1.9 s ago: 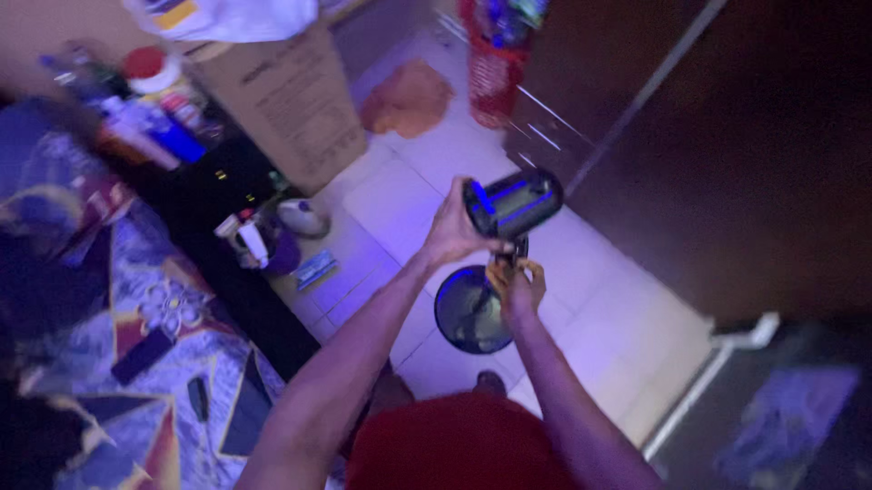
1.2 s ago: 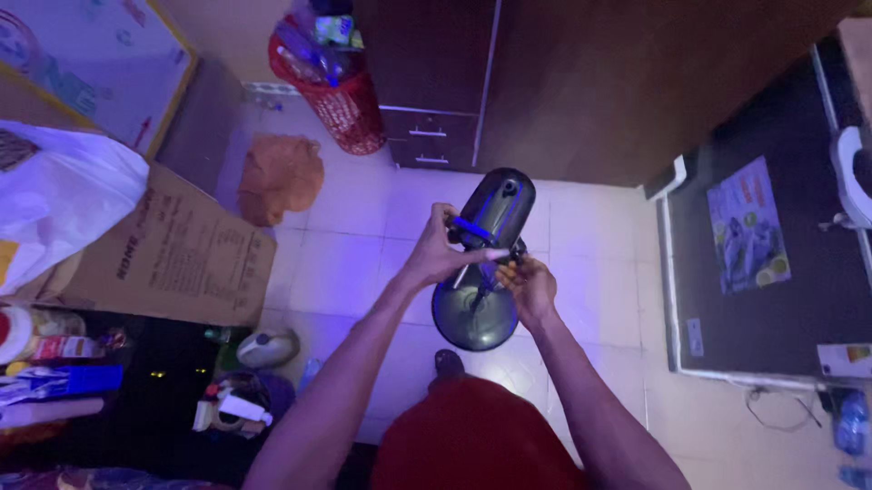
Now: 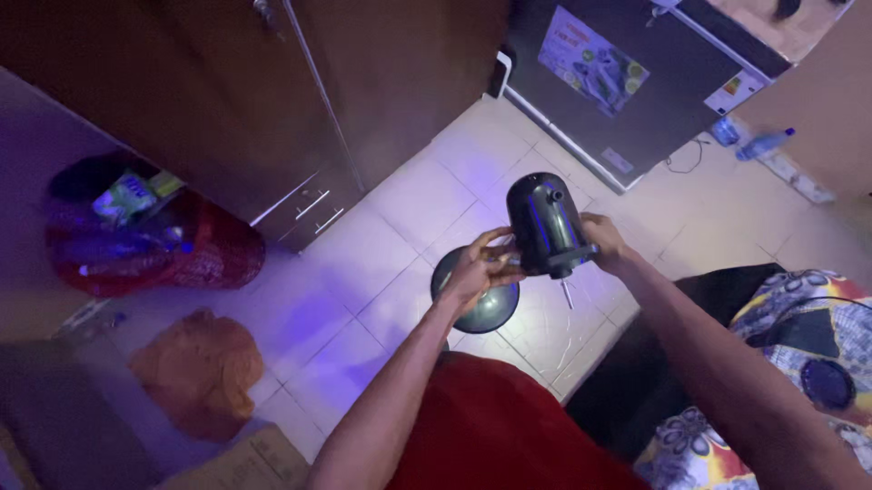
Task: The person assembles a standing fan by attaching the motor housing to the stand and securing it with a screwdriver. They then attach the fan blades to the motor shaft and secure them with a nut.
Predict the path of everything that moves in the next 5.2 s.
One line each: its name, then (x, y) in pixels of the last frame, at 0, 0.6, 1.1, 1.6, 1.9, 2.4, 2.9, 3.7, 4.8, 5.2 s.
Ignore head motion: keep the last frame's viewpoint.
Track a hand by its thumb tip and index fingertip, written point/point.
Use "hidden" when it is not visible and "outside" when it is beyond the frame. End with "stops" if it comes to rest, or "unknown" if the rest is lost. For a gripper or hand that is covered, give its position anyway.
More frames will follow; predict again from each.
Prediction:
black standing fan body (motor housing on stand): (548, 229) (565, 255) (556, 278) (549, 233) (546, 214) (542, 221) (538, 214) (540, 210) (536, 215) (530, 209)
left hand: (502, 261)/(508, 233) (509, 270)/(527, 241) (490, 229)/(516, 235) (577, 239)/(503, 195) (603, 238)/(509, 195) (602, 237)/(514, 209) (585, 244)/(528, 203) (595, 251)/(536, 200) (588, 246)/(524, 204) (584, 240)/(519, 202)
right hand: (574, 226)/(567, 231) (578, 260)/(568, 250) (575, 255)/(566, 258) (570, 238)/(569, 239) (574, 237)/(569, 231) (571, 233)/(562, 234) (569, 218)/(553, 232) (562, 223)/(549, 233) stops

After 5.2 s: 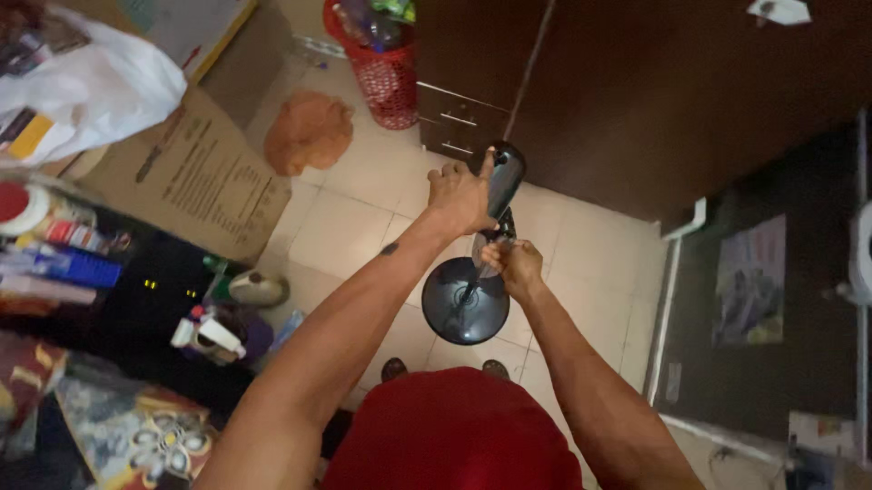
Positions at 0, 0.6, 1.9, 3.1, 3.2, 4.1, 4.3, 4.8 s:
black standing fan body (motor housing on stand): (500, 184) (493, 187) (519, 191) (629, 255) (632, 258) (642, 264) stops
left hand: (494, 231)/(489, 149) (495, 233)/(484, 159) (505, 218)/(495, 152) (592, 217)/(655, 224) (599, 222)/(665, 236) (600, 235)/(698, 232) (592, 232)/(699, 232) (593, 233)/(700, 236)
right hand: (508, 233)/(500, 235) (503, 240)/(489, 245) (516, 250)/(504, 240) (562, 277)/(560, 259) (568, 276)/(571, 258) (571, 279)/(575, 273) (579, 273)/(580, 286) (574, 283)/(574, 284)

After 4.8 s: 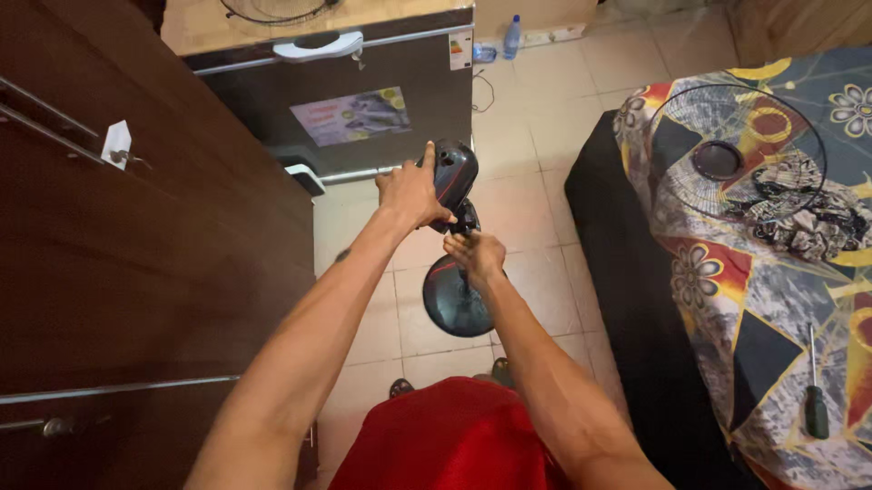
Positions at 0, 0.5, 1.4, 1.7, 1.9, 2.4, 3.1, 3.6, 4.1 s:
black standing fan body (motor housing on stand): (454, 178) (455, 177) (453, 174) (453, 173) (451, 174) (446, 168) (436, 170) (437, 172) (428, 180)
left hand: (453, 224)/(425, 140) (454, 221)/(427, 136) (453, 219)/(426, 138) (450, 217)/(421, 138) (451, 215)/(422, 134) (450, 216)/(407, 143) (436, 201)/(406, 150) (448, 206)/(421, 151) (452, 201)/(368, 191)
right hand: (476, 230)/(475, 230) (476, 227)/(469, 231) (474, 226)/(483, 225) (469, 227)/(469, 225) (474, 223)/(461, 232) (462, 228)/(466, 229) (461, 229)/(455, 235) stops

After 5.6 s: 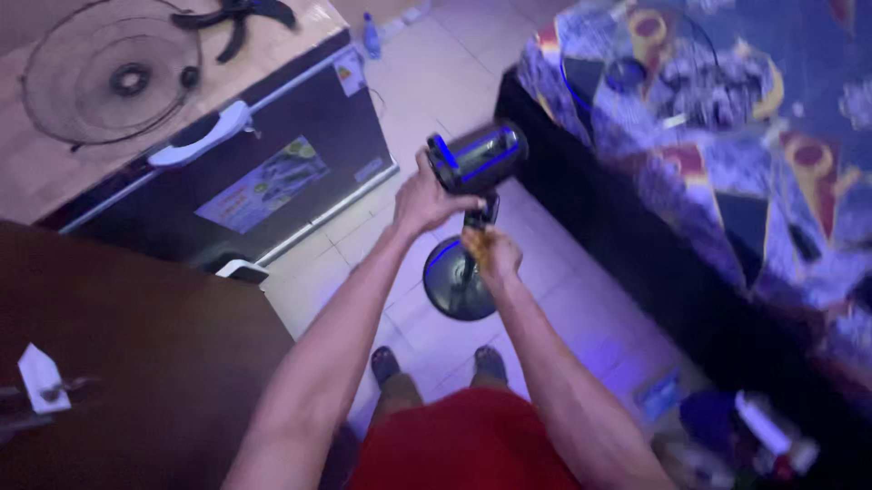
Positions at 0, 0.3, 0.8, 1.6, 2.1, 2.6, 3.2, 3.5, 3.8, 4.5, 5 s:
left hand: (480, 205)/(426, 150) (474, 201)/(427, 143) (468, 189)/(431, 135) (462, 184)/(431, 127) (462, 188)/(429, 132) (460, 190)/(427, 135) (466, 188)/(422, 132) (465, 191)/(418, 138) (467, 186)/(422, 138) (480, 193)/(422, 139) (484, 190)/(417, 149)
right hand: (490, 226)/(484, 223) (493, 222)/(476, 215) (483, 212)/(491, 209) (490, 206)/(487, 206) (492, 208)/(474, 205) (488, 212)/(482, 206) (483, 207)/(480, 204) (485, 212)/(468, 207) (488, 212)/(467, 209) (483, 214)/(481, 212) (482, 211)/(475, 213)

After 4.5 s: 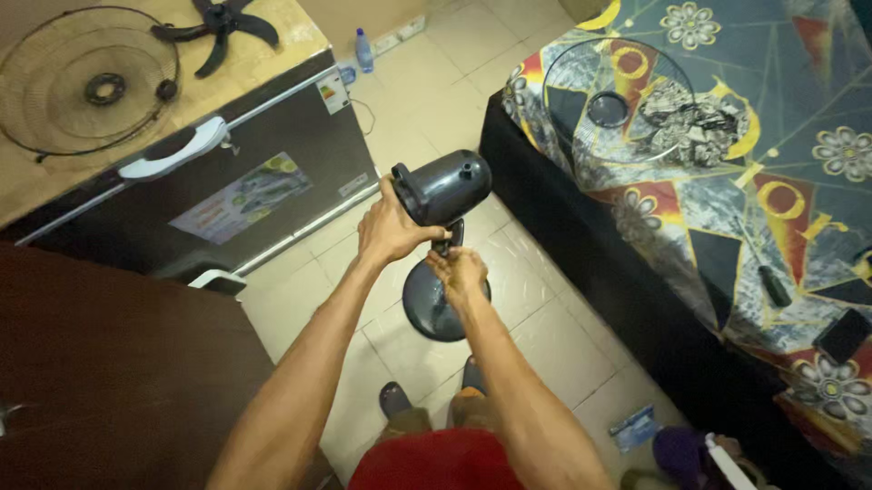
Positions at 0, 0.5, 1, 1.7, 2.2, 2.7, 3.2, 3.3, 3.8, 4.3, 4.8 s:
black standing fan body (motor housing on stand): (446, 189) (440, 193) (433, 196) (436, 197) (425, 207) (430, 196) (465, 178) (475, 176) (500, 175) (522, 188) (535, 176)
left hand: (444, 235)/(390, 176) (447, 232)/(383, 187) (447, 245)/(376, 192) (449, 250)/(374, 198) (445, 254)/(367, 206) (430, 250)/(381, 193) (435, 224)/(414, 148) (441, 216)/(428, 139) (444, 191)/(475, 123) (464, 189)/(505, 132) (474, 169)/(521, 122)
right hand: (454, 248)/(452, 246) (452, 247)/(446, 247) (442, 257)/(433, 258) (442, 256)/(440, 260) (446, 256)/(437, 253) (450, 243)/(436, 239) (475, 240)/(456, 243) (464, 233)/(445, 230) (473, 233)/(466, 219) (487, 241)/(483, 226) (492, 230)/(495, 222)

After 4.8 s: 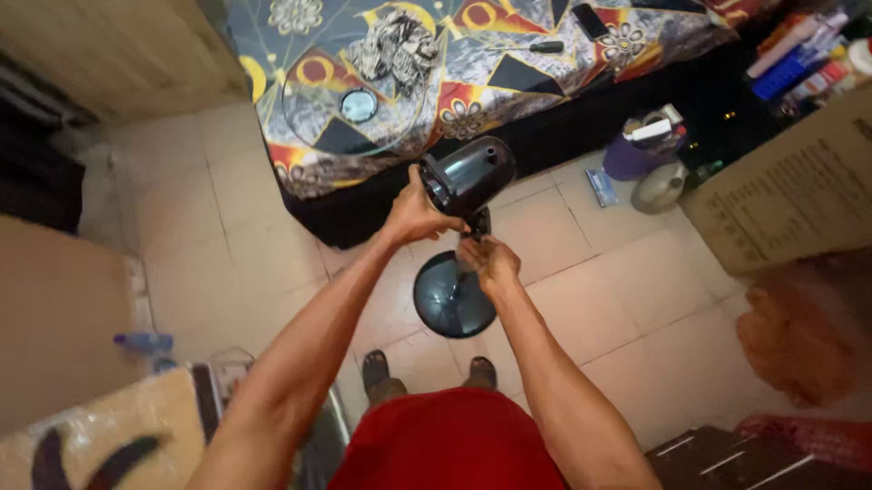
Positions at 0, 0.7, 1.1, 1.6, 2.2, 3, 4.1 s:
black standing fan body (motor housing on stand): (469, 178) (480, 173) (476, 175) (477, 176) (470, 167) (420, 193) (402, 224)
left hand: (464, 228)/(421, 171) (459, 218)/(431, 156) (456, 219)/(430, 160) (458, 223)/(428, 158) (467, 215)/(424, 158) (467, 215)/(390, 213) (463, 243)/(412, 235)
right hand: (491, 237)/(480, 232) (484, 230)/(480, 225) (485, 233)/(471, 227) (480, 229)/(490, 228) (485, 230)/(472, 226) (459, 224)/(458, 222) (448, 234)/(443, 239)

